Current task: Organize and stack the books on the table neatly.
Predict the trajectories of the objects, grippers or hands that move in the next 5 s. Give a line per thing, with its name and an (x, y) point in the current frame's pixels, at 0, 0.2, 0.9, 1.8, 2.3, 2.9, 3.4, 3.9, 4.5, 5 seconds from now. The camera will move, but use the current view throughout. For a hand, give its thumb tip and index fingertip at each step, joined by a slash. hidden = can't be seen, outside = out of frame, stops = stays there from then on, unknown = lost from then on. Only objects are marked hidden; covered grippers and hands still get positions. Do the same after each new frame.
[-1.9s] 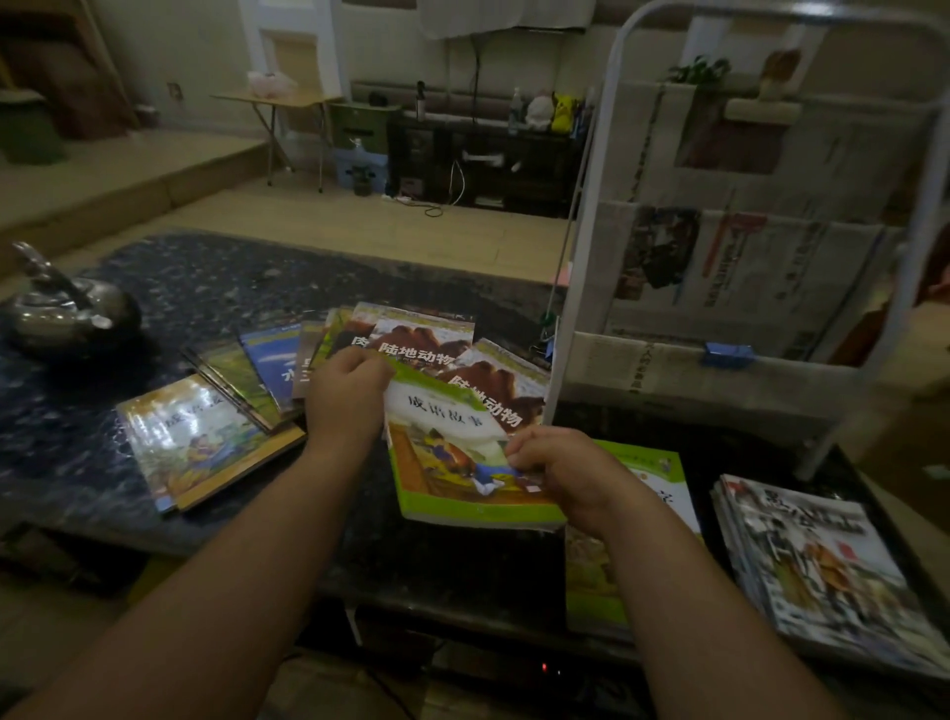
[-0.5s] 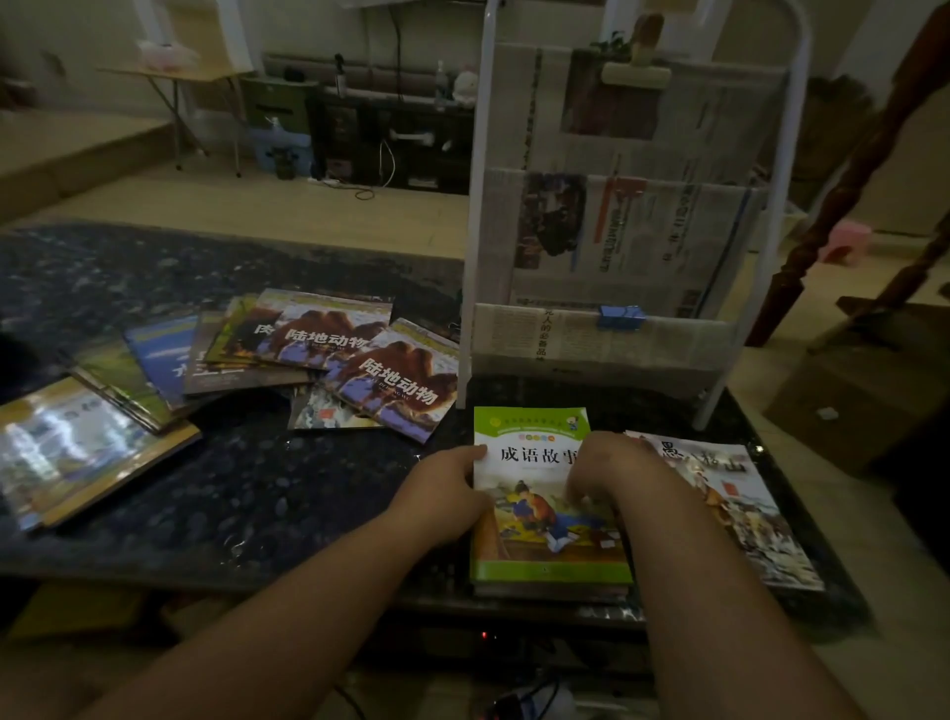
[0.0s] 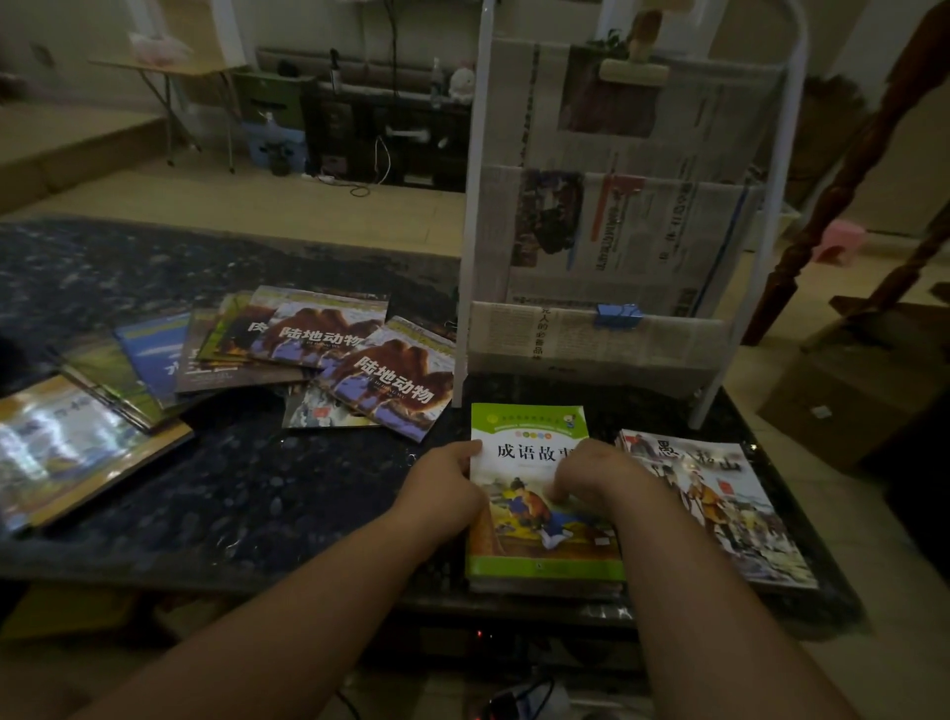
yellow idiom book (成语接龙): (77, 445) (77, 445) (77, 445) (67, 434) (170, 458) (243, 483) (309, 433) (385, 445) (525, 467) (538, 479)
left hand: (474, 499)/(473, 442) (472, 490)/(471, 435) (362, 433)/(361, 403) (147, 458)/(128, 459) (250, 456)/(218, 466) (305, 514)/(286, 485) (216, 434)/(227, 431) (318, 425)/(318, 377) (454, 463)/(468, 433) (474, 467)/(478, 442)
right hand: (555, 492)/(566, 480) (553, 483)/(565, 479) (425, 419)/(434, 389) (258, 448)/(267, 420) (309, 410)/(303, 413) (333, 456)/(310, 449) (385, 418)/(351, 396) (454, 424)/(453, 433) (551, 455)/(568, 453) (574, 461)/(578, 457)

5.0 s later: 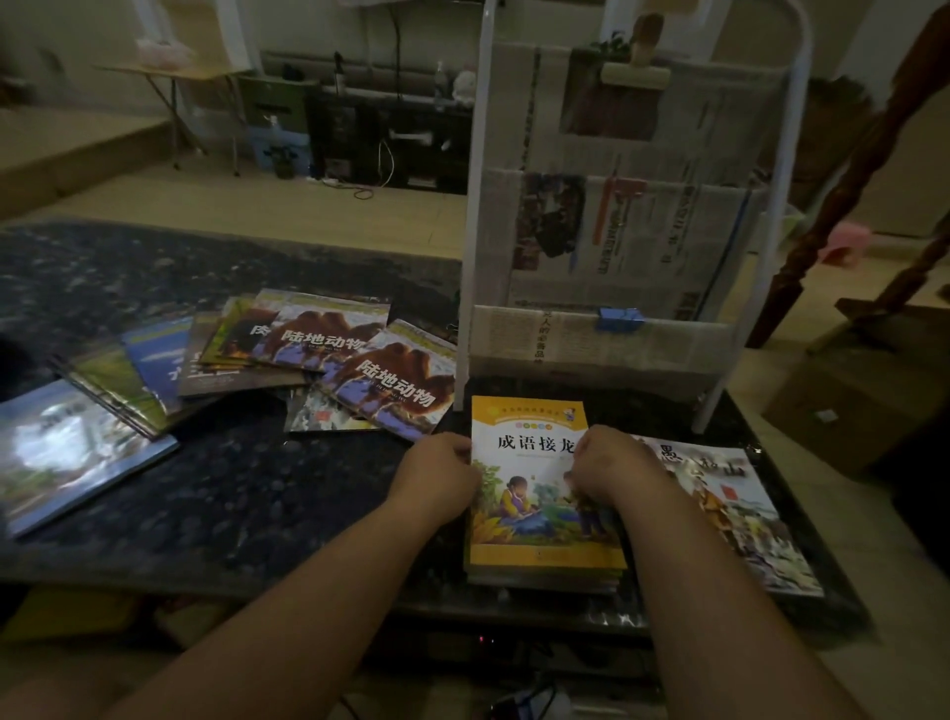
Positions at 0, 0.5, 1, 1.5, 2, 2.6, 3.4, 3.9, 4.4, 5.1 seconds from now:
light blue idiom book (成语接龙): (67, 450) (67, 450) (67, 450) (60, 445) (99, 469) (136, 483) (213, 472) (261, 492) (270, 487) (408, 421)
left hand: (475, 471)/(480, 446) (476, 479)/(468, 438) (344, 420)/(343, 403) (204, 450)/(161, 425) (184, 472)/(176, 476) (226, 483)/(218, 469) (273, 432)/(278, 434) (292, 451)/(292, 434) (201, 436)/(201, 433) (341, 406)/(341, 392)
right hand: (575, 466)/(580, 461) (557, 446)/(570, 422) (419, 413)/(419, 401) (337, 427)/(332, 409) (330, 434)/(323, 416) (338, 438)/(335, 422) (353, 430)/(355, 416) (364, 463)/(353, 462) (338, 477)/(339, 483) (465, 411)/(456, 401)

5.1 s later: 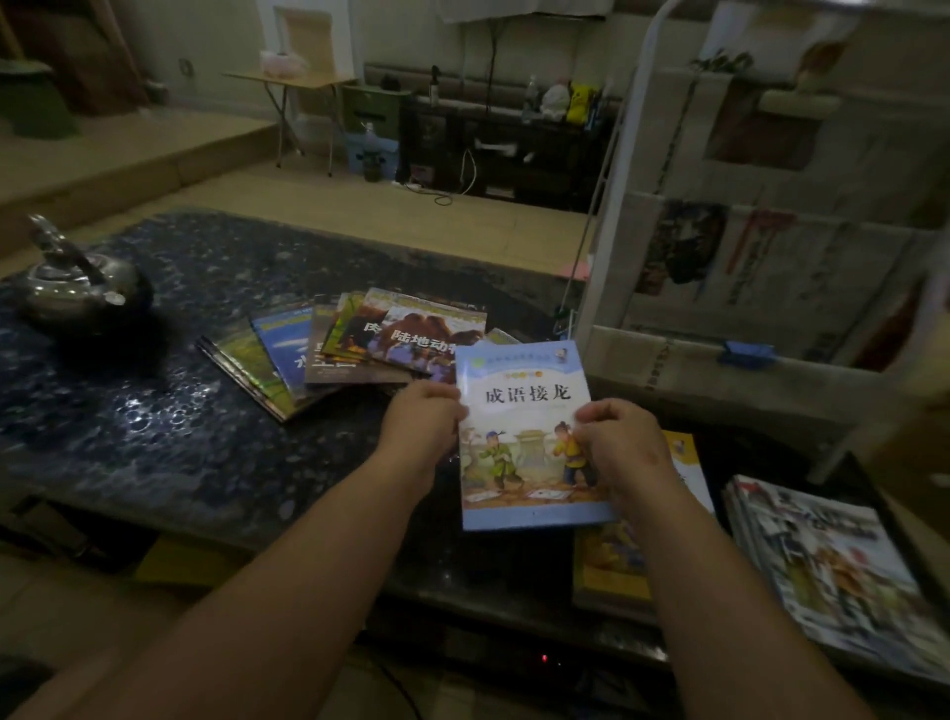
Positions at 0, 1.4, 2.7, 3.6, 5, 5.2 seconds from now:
light blue idiom book (成语接龙): (530, 435) (652, 511) stops
land animals book with camel cover (陆地动物): (512, 337) (512, 337) (502, 389) (470, 454) (475, 508) (476, 508)
left hand: (462, 411)/(463, 398) (579, 506)/(580, 445) (491, 459)/(485, 428) (429, 484)/(449, 449) (417, 457)/(415, 459) (419, 451)/(412, 454)
right hand: (579, 431)/(572, 420) (676, 515)/(692, 461) (569, 418)/(560, 402) (478, 507)/(485, 476) (484, 496)/(496, 469) (465, 508)/(473, 456)

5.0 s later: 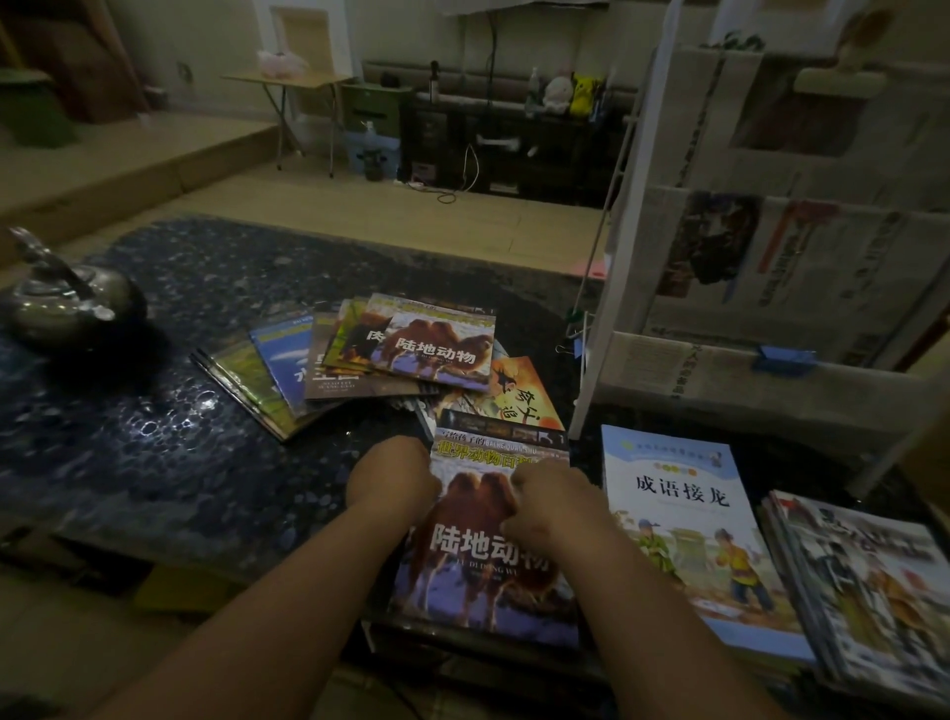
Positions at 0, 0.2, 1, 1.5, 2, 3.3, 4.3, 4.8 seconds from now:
land animals book with camel cover (陆地动物): (435, 344) (435, 344) (437, 342) (450, 367) (467, 429) (485, 532) (489, 529) (487, 537)
left hand: (427, 477)/(424, 479) (428, 471)/(421, 475) (449, 387)/(454, 346) (440, 403)/(455, 398) (433, 502)/(455, 484) (425, 490)/(418, 477) (417, 478)/(410, 476) (438, 396)/(423, 372)
right hand: (500, 520)/(511, 488) (479, 535)/(486, 475) (501, 460)/(500, 438) (505, 434)/(509, 417) (513, 453)/(512, 444) (497, 553)/(505, 490) (498, 544)/(516, 490) (503, 463)/(498, 443)

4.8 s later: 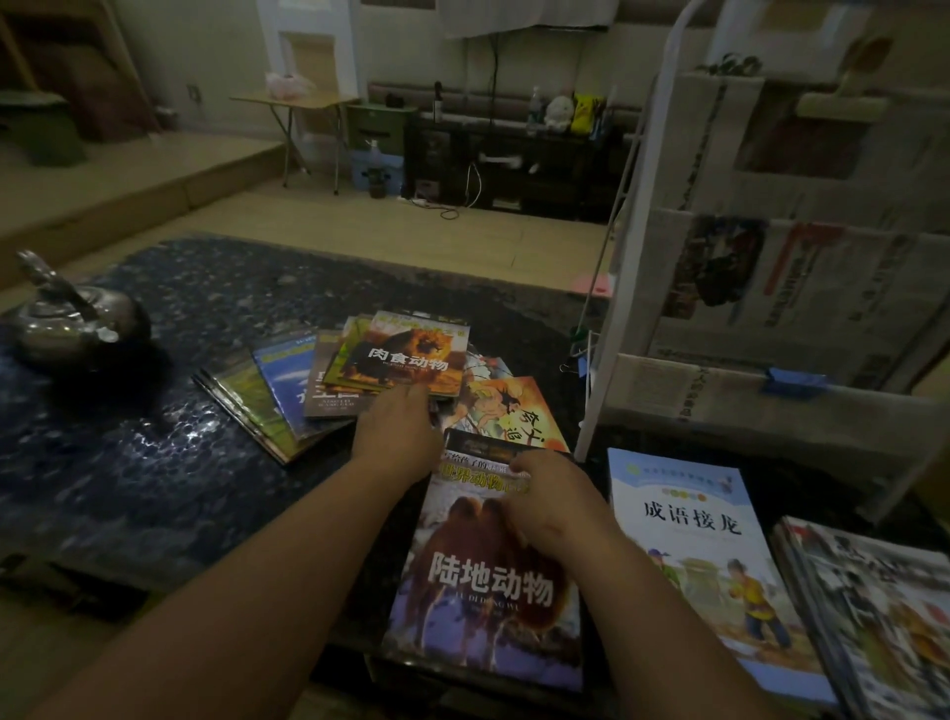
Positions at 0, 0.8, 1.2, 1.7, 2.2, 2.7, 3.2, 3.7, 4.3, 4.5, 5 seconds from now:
carnivores book with lion cover (肉食动物): (410, 352) (431, 388) (468, 450) (484, 525) (494, 548) (497, 553) (496, 562) stops
green insect world book (昆虫世界): (344, 352) (344, 352) (344, 352) (344, 352) (344, 352) (344, 352) (344, 352) (399, 355) (403, 383) (427, 423) (485, 490)
left hand: (441, 418)/(426, 394) (456, 425)/(446, 425) (469, 503)/(473, 499) (441, 482)/(430, 448) (451, 510)/(442, 476) (452, 523)/(440, 484) (448, 453)/(430, 422) (432, 421)/(426, 368) (414, 410)/(423, 407) (444, 452)/(452, 447) (480, 511)/(466, 475)
right hand: (507, 489)/(502, 468) (510, 469)/(505, 445) (519, 454)/(520, 451) (547, 532)/(547, 529) (481, 567)/(504, 494) (487, 576)/(508, 509) (486, 505)/(502, 472) (495, 469)/(502, 435) (497, 466)/(506, 428) (514, 450)/(523, 424) (543, 500)/(532, 509)

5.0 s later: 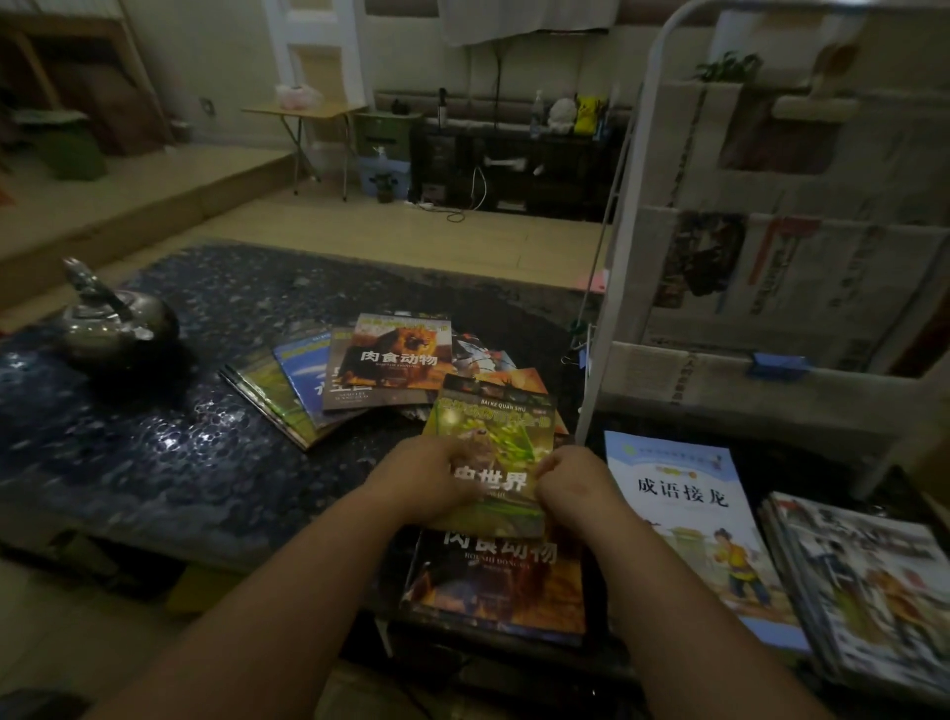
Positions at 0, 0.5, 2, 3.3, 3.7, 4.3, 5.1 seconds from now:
green insect world book (昆虫世界): (487, 457) (489, 491) (500, 529) (500, 529) (500, 529) (500, 529) hidden
carnivores book with lion cover (肉食动物): (398, 352) (398, 352) (398, 352) (437, 366) (479, 423) (490, 477) (498, 515)
left hand: (485, 486)/(472, 455) (441, 465)/(441, 444) (447, 416)/(437, 396) (431, 413)/(441, 396) (469, 475)/(489, 463) (438, 454)/(432, 428) (462, 488)/(454, 469)
right hand: (544, 477)/(534, 485) (528, 505)/(544, 461) (494, 464)/(510, 443) (513, 420)/(519, 418) (533, 427)/(531, 438) (509, 499)/(518, 466) (478, 535)/(498, 464)

